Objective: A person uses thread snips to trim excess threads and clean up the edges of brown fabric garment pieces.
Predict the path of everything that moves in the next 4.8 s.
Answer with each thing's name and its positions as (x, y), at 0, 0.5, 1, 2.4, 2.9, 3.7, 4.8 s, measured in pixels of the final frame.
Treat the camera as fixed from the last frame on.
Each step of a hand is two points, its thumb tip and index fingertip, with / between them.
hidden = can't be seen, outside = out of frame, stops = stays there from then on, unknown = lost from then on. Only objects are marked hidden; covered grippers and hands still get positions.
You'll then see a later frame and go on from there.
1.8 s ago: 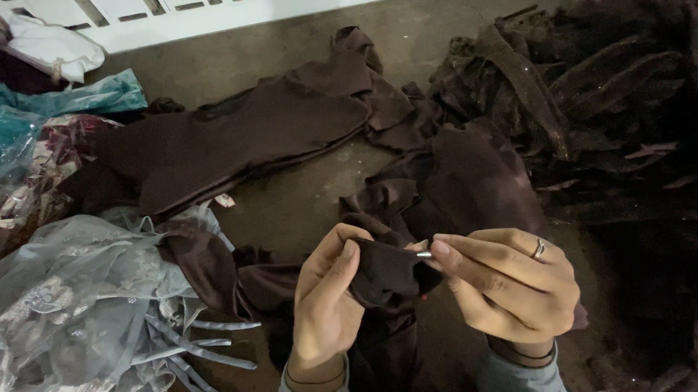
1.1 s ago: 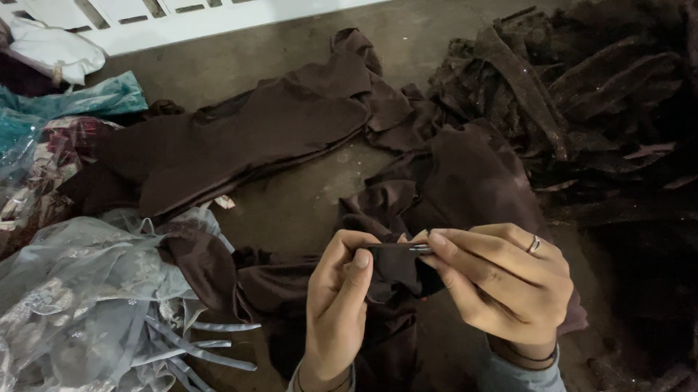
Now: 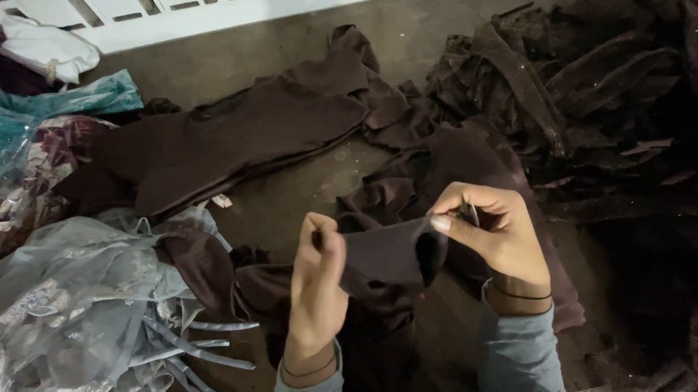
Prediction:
metal thread snips: (469, 213) (472, 219) (449, 243) (444, 249) (441, 247) (652, 208) (618, 191)
dark brown satin fabric piece: (387, 267) (391, 269) (390, 276) (390, 283) (388, 283) (452, 232) (431, 227)
left hand: (335, 224)/(336, 241) (361, 238)/(332, 267) (370, 248)/(337, 278) (363, 260)/(331, 274) (366, 254)/(334, 268) (323, 239)/(328, 231) (295, 241)/(300, 231)
right hand: (432, 216)/(432, 223) (478, 231)/(458, 159) (420, 246)/(437, 227) (433, 247)/(448, 241) (430, 242)/(441, 243) (616, 197)/(614, 215) (564, 189)/(572, 198)

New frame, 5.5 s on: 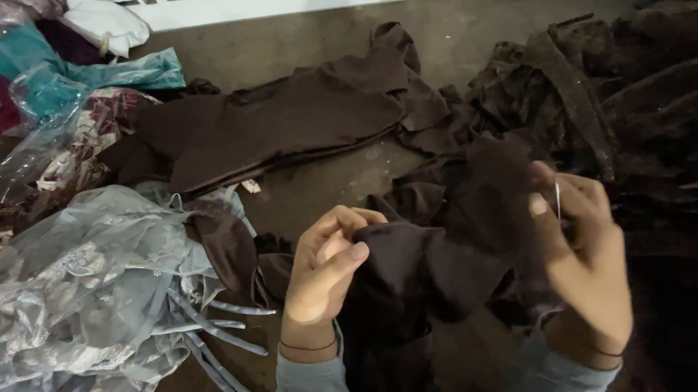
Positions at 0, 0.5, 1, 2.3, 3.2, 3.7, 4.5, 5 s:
metal thread snips: (561, 209) (499, 259) (504, 280) (487, 254) (461, 272) (455, 268) (452, 261) (446, 251)
dark brown satin fabric piece: (425, 272) (425, 288) (424, 299) (417, 294) (420, 306) (419, 305) (416, 299) (411, 290)
left hand: (363, 247)/(365, 242) (376, 264)/(372, 258) (394, 268)/(372, 275) (402, 248)/(372, 250) (411, 265)/(399, 230) (411, 267)/(402, 230) (407, 258)/(398, 224) (401, 247)/(394, 218)
right hand: (537, 202)/(538, 169) (486, 265)/(474, 196) (453, 269)/(447, 252) (473, 262)/(466, 214) (440, 275)/(463, 262) (445, 273)/(466, 269) (433, 268)/(456, 251) (427, 258)/(451, 245)

